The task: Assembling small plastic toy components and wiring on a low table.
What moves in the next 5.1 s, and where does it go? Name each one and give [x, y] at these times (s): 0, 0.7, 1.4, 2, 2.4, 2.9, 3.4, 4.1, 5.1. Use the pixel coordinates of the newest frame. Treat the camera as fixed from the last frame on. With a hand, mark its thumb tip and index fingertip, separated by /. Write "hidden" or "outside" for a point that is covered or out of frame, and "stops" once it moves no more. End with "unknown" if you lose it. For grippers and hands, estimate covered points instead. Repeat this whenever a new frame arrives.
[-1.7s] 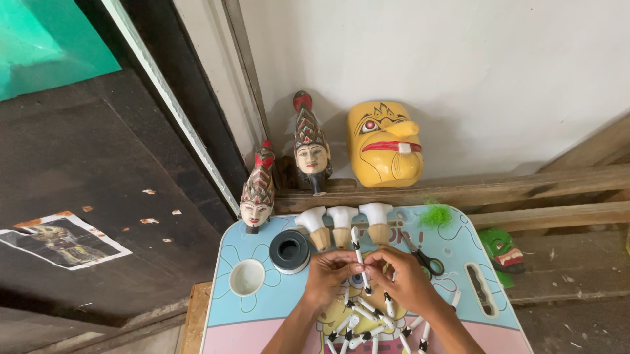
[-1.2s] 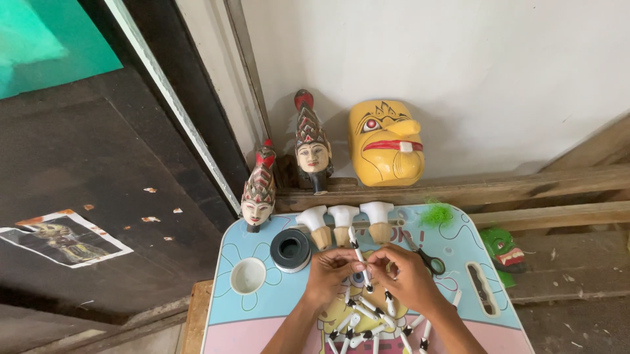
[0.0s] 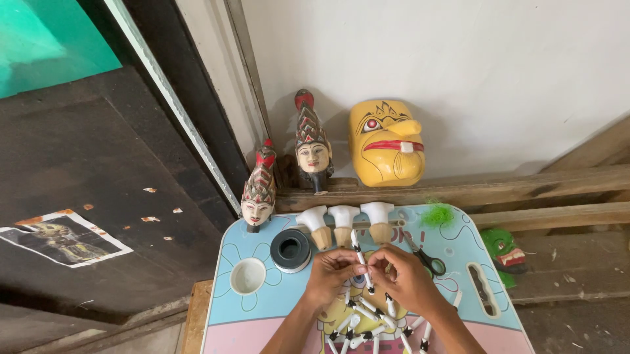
right hand: [370, 273]/[372, 271] [371, 275]/[373, 270] [371, 274]/[374, 269] [369, 273]/[370, 270] [373, 266]/[372, 268] [373, 267]/[371, 269] [372, 268]/[371, 268] [368, 274]/[365, 264] [371, 271]/[365, 253]

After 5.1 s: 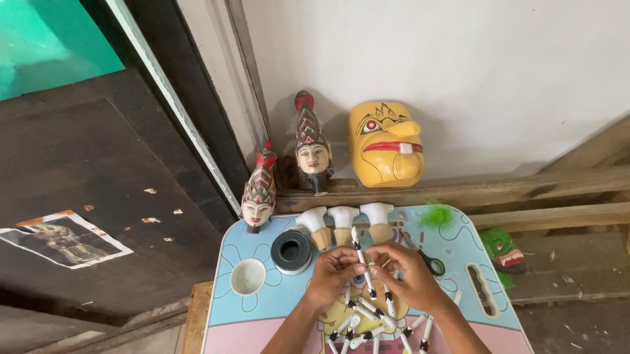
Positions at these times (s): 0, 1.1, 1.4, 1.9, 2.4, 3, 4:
white jointed puppet arm with black bands: [363, 263] [367, 262] [371, 259] [371, 260] [367, 261] [379, 256] [373, 255]
left hand: [363, 268]/[362, 258] [368, 267]/[366, 260] [366, 266]/[368, 256] [369, 269]/[369, 264] [367, 271]/[363, 270] [348, 266]/[352, 264] [377, 277]/[372, 280]
right hand: [371, 272]/[365, 253] [372, 272]/[370, 267] [375, 265]/[374, 264] [375, 266]/[375, 263] [371, 270]/[370, 268] [381, 262]/[380, 261] [377, 264]/[380, 257]

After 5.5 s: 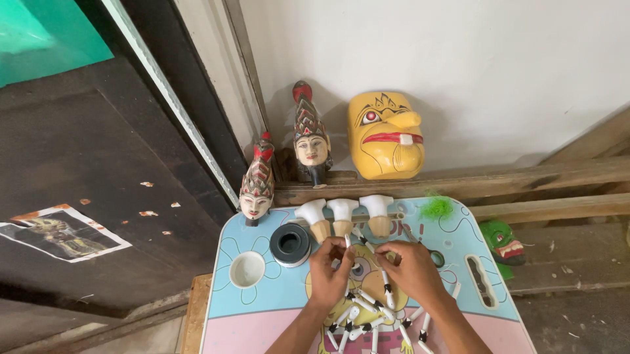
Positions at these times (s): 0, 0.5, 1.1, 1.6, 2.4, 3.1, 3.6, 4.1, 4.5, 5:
white jointed puppet arm with black bands: [348, 245] [349, 243] [351, 244] [351, 244] [356, 247] [360, 249] [359, 248] [361, 249] [355, 253] [348, 250]
left hand: [352, 251]/[350, 249] [354, 251]/[352, 250] [355, 252]/[354, 250] [355, 253]/[354, 250] [361, 256]/[359, 254] [365, 258]/[361, 254] [362, 256]/[361, 250] [365, 256]/[363, 250] [368, 262]/[367, 251] [360, 251]/[360, 252]
right hand: [379, 261]/[376, 255] [404, 242]/[400, 233] [392, 261]/[385, 248] [390, 264]/[390, 254] [393, 260]/[402, 259] [376, 253]/[371, 245] [376, 254]/[379, 246] [373, 256]/[370, 251] [369, 264]/[368, 264] [371, 259]/[367, 251]

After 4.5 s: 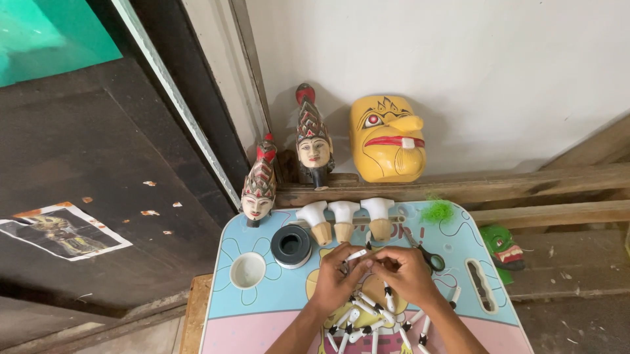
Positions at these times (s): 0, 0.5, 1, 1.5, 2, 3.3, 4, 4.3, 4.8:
left hand: [368, 264]/[367, 253] [360, 253]/[361, 254] [367, 266]/[366, 255] [373, 270]/[375, 264] [367, 264]/[370, 260] [354, 254]/[364, 255] [365, 261]/[371, 258] stops
right hand: [369, 267]/[368, 267] [371, 261]/[367, 254] [369, 268]/[364, 266] [374, 276]/[375, 274] [373, 263]/[363, 263] [373, 259]/[371, 254] stops

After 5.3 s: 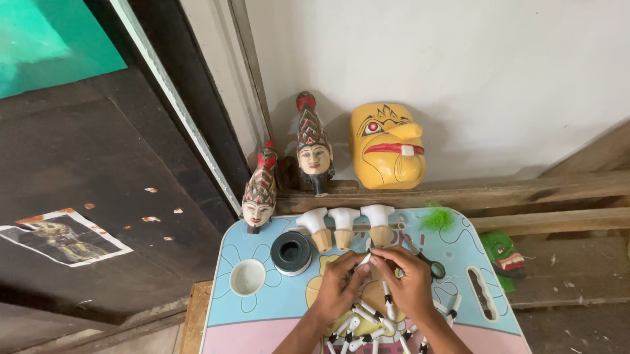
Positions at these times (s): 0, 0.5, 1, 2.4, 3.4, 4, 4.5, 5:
white jointed puppet arm with black bands: [364, 261] [367, 259] [367, 263] [361, 277] [364, 277] [368, 269] [363, 281] [366, 284]
left hand: [368, 267]/[374, 259] [366, 264]/[371, 254] [368, 270]/[371, 258] [365, 264]/[365, 263] [362, 264]/[365, 263] [371, 271]/[371, 254] [363, 270]/[374, 262] [364, 271]/[368, 271]
right hand: [371, 263]/[372, 250] [374, 264]/[374, 250] [371, 268]/[372, 251] [367, 269]/[364, 263] [371, 265]/[367, 259] [372, 259]/[368, 254] [372, 263]/[367, 261] [370, 264]/[364, 261]

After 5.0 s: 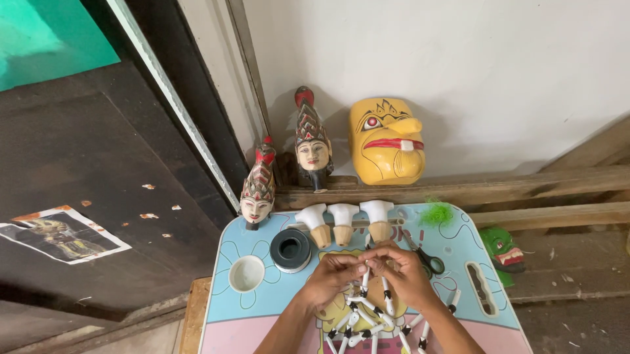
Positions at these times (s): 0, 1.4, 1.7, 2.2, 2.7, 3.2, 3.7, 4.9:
white jointed puppet arm with black bands: [365, 282] [360, 268] [359, 269] [356, 266] [356, 266] [358, 268] [367, 275] [353, 253]
left hand: [363, 270]/[368, 269] [354, 255]/[355, 252] [356, 256]/[358, 251] [352, 251]/[355, 250] [351, 251]/[354, 251] [355, 255]/[358, 253] [365, 261]/[364, 263] [349, 250]/[353, 246]
right hand: [369, 263]/[363, 260] [391, 248]/[386, 246] [374, 256]/[370, 248] [371, 259]/[368, 249] [371, 258]/[368, 246] [369, 257]/[367, 243] [369, 256]/[367, 250] [383, 251]/[383, 252]

